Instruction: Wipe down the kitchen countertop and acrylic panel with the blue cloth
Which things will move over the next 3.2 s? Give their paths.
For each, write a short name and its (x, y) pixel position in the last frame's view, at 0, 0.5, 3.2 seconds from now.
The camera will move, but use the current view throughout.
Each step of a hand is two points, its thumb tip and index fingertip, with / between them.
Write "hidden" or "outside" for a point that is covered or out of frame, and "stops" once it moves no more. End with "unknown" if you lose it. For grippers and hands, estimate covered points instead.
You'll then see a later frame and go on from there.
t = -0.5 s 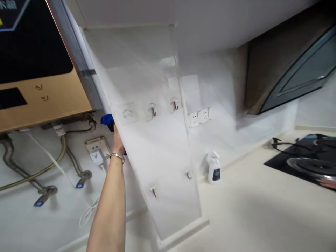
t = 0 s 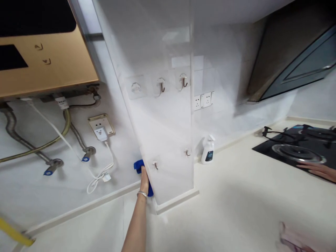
blue cloth: (142, 173) (147, 190) outside
left hand: (145, 166)/(145, 163) (150, 187)/(150, 185) outside/(179, 238)

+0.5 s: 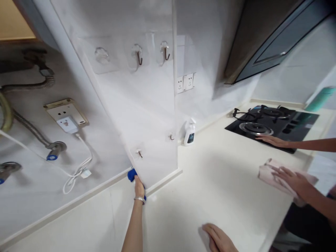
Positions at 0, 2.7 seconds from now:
blue cloth: (133, 178) (184, 230)
left hand: (137, 175)/(137, 173) (175, 228)/(166, 215)
right hand: (212, 240)/(203, 228) (195, 233)/(189, 221)

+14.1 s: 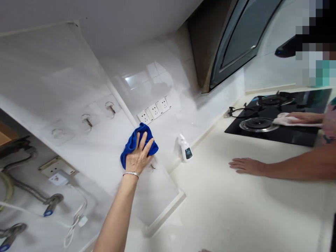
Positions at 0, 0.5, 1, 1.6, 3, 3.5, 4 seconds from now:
blue cloth: (138, 144) (90, 164) (104, 195) (150, 229) (114, 152) (133, 135) (139, 179)
left hand: (150, 152)/(153, 139) (113, 170)/(105, 158) (99, 197)/(98, 189) (148, 227)/(141, 229) (129, 156)/(120, 143) (141, 144)/(143, 132) (145, 186)/(144, 174)

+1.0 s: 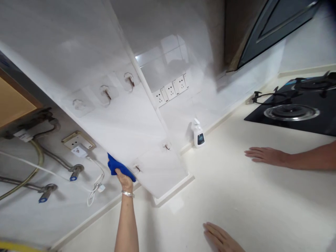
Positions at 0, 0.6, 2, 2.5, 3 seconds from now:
blue cloth: (119, 168) (160, 201) (131, 128) (150, 113) (152, 158)
left hand: (116, 169)/(114, 163) (158, 199)/(151, 200) (145, 134)/(137, 120) (157, 123)/(161, 109) (157, 164)/(157, 153)

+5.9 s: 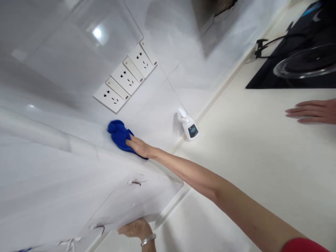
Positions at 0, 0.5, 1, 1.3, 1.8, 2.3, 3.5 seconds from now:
blue cloth: (123, 137) (170, 163) (187, 188) (193, 208) (206, 239) outside outside
right hand: (122, 140)/(116, 132) (170, 165)/(166, 162) (190, 196)/(183, 182) (201, 223)/(186, 211) outside/(199, 238) outside outside

